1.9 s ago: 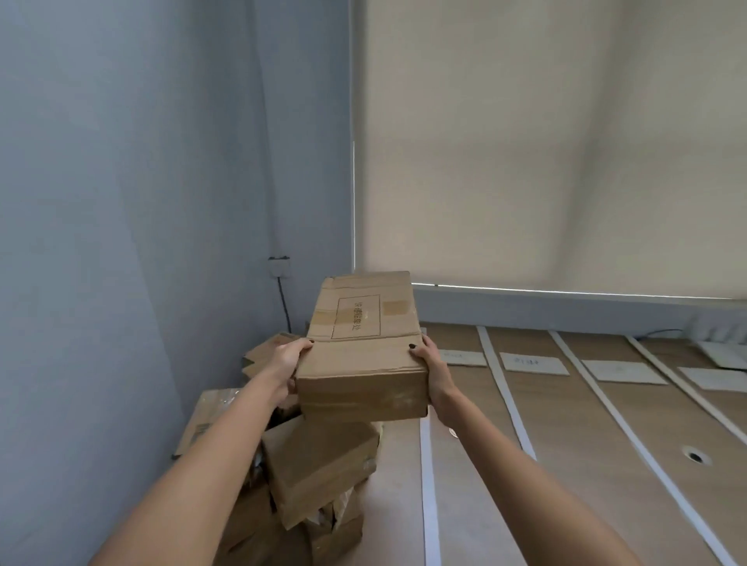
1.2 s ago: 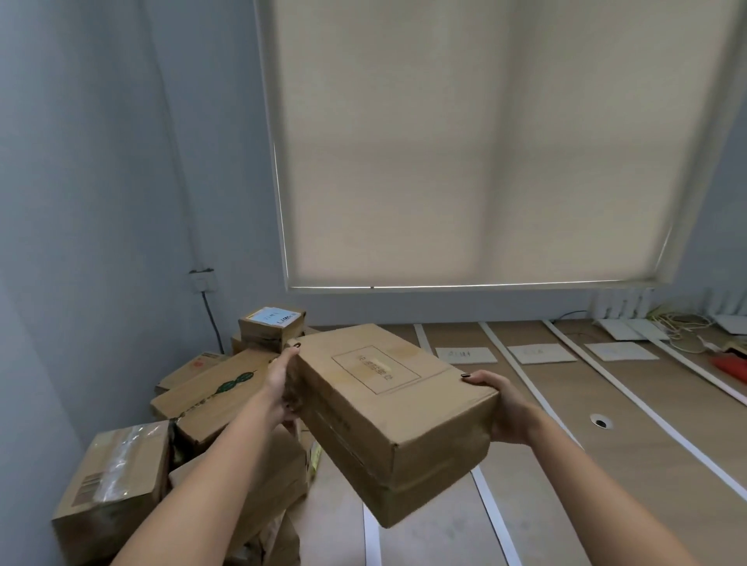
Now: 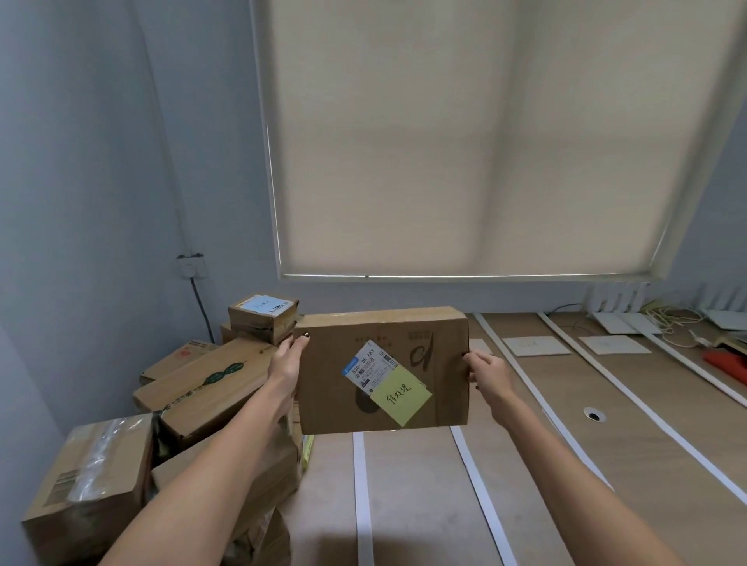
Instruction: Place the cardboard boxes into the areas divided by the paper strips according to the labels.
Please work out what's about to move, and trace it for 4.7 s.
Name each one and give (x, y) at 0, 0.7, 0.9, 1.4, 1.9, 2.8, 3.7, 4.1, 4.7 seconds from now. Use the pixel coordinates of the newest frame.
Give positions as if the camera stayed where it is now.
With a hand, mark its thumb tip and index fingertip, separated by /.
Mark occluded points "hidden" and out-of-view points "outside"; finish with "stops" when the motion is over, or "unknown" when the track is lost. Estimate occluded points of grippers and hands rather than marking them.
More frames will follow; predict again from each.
large cardboard box with yellow note: (383, 371) (402, 384) (417, 383) (447, 392) (422, 374) (405, 366) (395, 366) (398, 366) (401, 354)
left hand: (302, 332)/(306, 335) (335, 358)/(326, 347) (352, 366)/(337, 355) (391, 385)/(373, 374) (376, 381)/(363, 372) (363, 372)/(353, 362) (354, 368)/(343, 359) (356, 371)/(346, 363) (364, 349)/(350, 339)
right hand: (464, 356)/(453, 357) (476, 381)/(481, 367) (491, 380)/(493, 372) (505, 387)/(509, 377) (465, 372)/(473, 363) (444, 366)/(453, 356) (435, 370)/(441, 361) (439, 368)/(444, 360) (435, 360)/(442, 346)

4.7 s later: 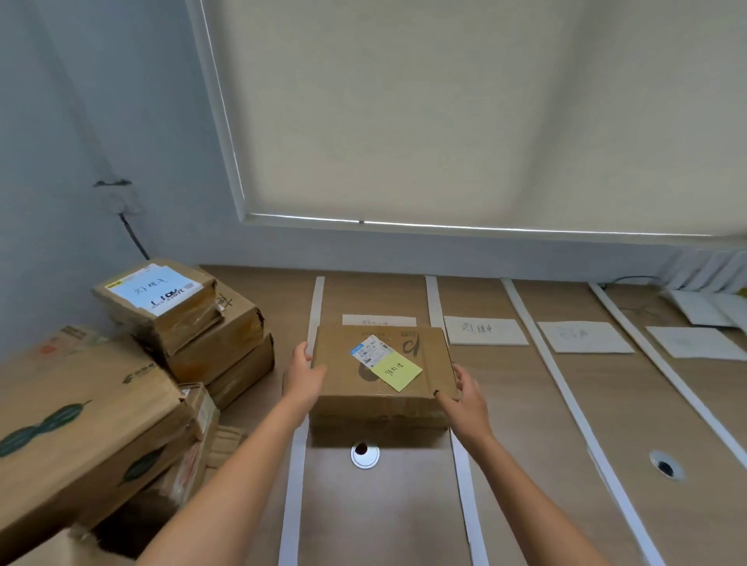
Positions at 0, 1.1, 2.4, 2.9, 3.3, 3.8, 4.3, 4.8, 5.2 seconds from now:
small cardboard box with yellow note: (64, 551) (64, 551) outside outside outside (264, 558) (287, 515) (343, 526) (359, 504)
left hand: (322, 362)/(304, 340) outside/(16, 405) outside outside outside outside/(93, 544) outside/(147, 502) outside/(266, 511) (306, 552)/(295, 491)
right hand: (435, 392)/(450, 364) (143, 519)/(201, 434) outside outside outside outside outside outside/(400, 551) (403, 542)/(420, 501)

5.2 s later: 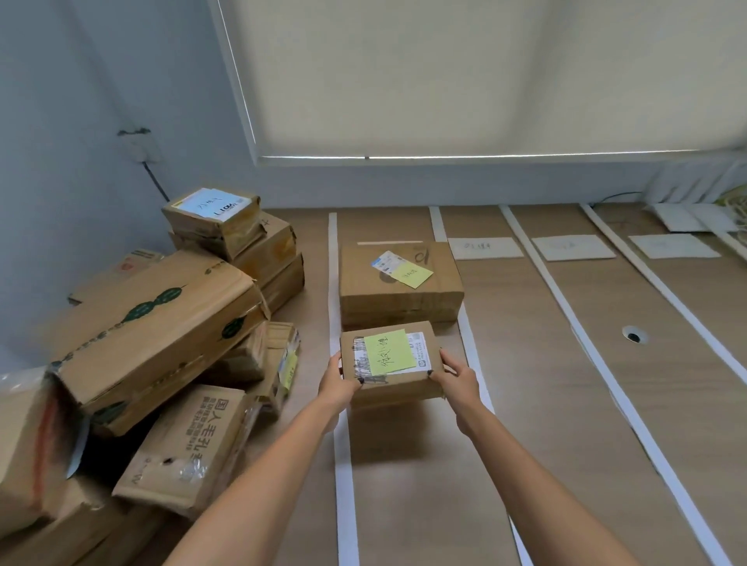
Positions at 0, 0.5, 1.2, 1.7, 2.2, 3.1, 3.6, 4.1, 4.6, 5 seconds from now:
small cardboard box with yellow note: (391, 362) (383, 360) (376, 342) (377, 336) (378, 347) stops
small taped box with blue note: (26, 449) (26, 449) (26, 449) (26, 449) (26, 449) (26, 449) (16, 441) outside (337, 285) (438, 351)
left hand: (359, 381)/(344, 349) (351, 360)/(347, 340) (346, 346)/(339, 325) (337, 322)/(325, 306) (328, 290)/(314, 268) (89, 330)/(90, 298) outside outside (279, 263)/(303, 273) (412, 304)/(403, 319)
right hand: (428, 367)/(438, 346) (410, 363)/(422, 346) (403, 342)/(413, 329) (406, 321)/(424, 307) (375, 305)/(387, 271) (154, 360)/(176, 322) outside/(20, 415) outside (348, 278)/(384, 255) (487, 319)/(462, 341)

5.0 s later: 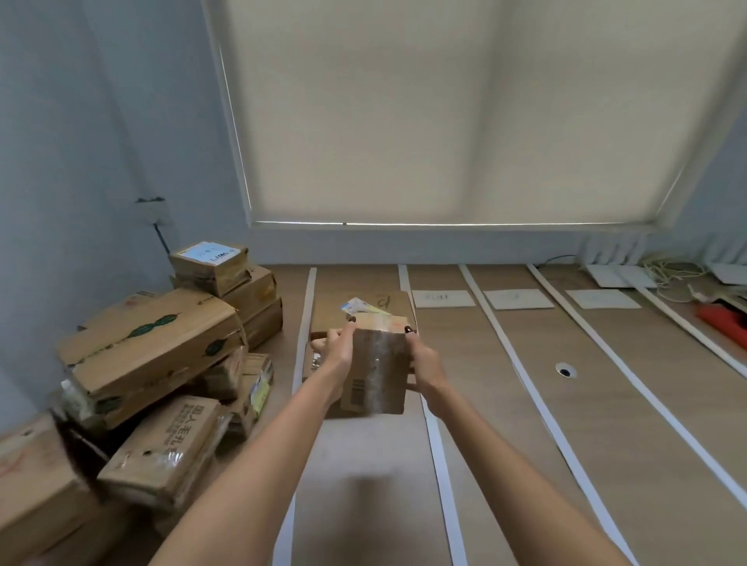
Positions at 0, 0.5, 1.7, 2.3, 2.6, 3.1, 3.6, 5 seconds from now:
small taped box with blue note: (377, 364) (419, 346) (374, 340) (381, 334) (386, 342) (440, 356) (563, 356) (526, 309)
left hand: (351, 320)/(347, 336) (398, 327)/(400, 318) (348, 322)/(337, 310) (349, 331)/(340, 315) (356, 334)/(350, 320) (415, 351)/(403, 333) (550, 362)/(526, 339) (516, 312)/(501, 309)
right hand: (403, 330)/(388, 350) (425, 338)/(438, 343) (394, 337)/(394, 334) (410, 340)/(421, 321) (413, 345)/(423, 325) (467, 362)/(477, 343) (594, 363)/(597, 349) (556, 328)/(561, 319)

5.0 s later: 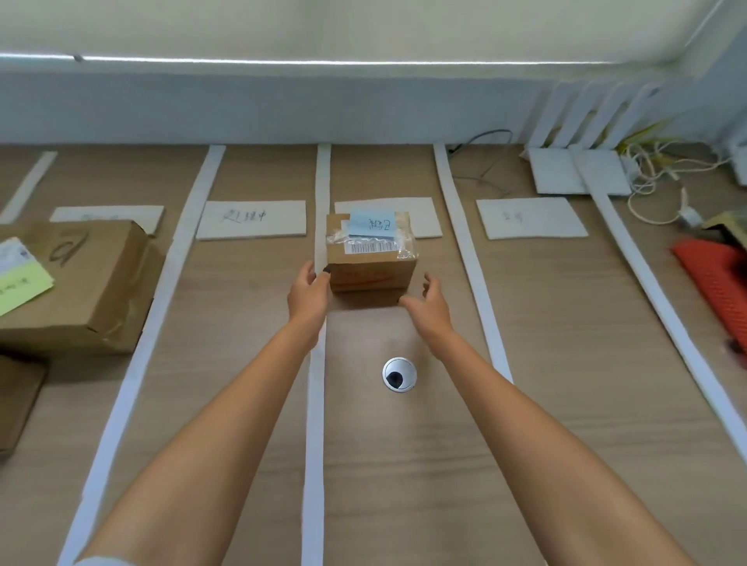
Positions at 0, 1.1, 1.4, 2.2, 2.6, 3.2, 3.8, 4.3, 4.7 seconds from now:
left hand: (324, 271)/(309, 259) outside outside unknown
right hand: (400, 299)/(424, 274) outside outside outside outside outside outside unknown

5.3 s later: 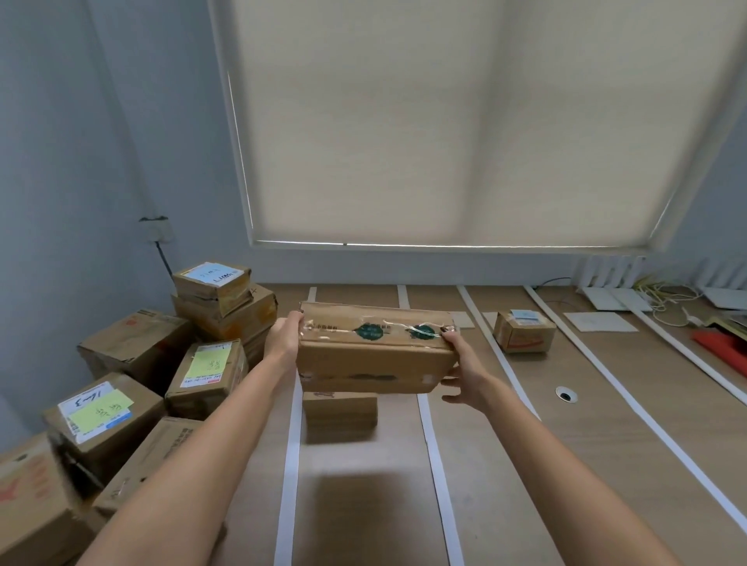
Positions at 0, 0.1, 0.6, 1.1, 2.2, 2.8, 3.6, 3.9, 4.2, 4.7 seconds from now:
flat cardboard box with green leaf tape: (376, 348) (373, 346) (372, 344) (376, 351) (659, 346) (698, 351) (651, 340) stops
left hand: (297, 312)/(306, 326) (293, 315)/(297, 329) (299, 327)/(307, 333) (330, 347)/(321, 341) (618, 348)/(601, 345) (669, 349)/(645, 344) (627, 349)/(609, 336) (636, 345)/(613, 339) (652, 336)/(628, 324) (668, 346)/(650, 328)
right hand: (443, 333)/(436, 354) (443, 330)/(429, 345) (439, 337)/(427, 328) (429, 344)/(441, 325) (721, 343)/(709, 337) outside/(744, 351) (701, 351)/(697, 346) (711, 352)/(714, 340) (727, 341)/(723, 323) (724, 348)/(711, 330)

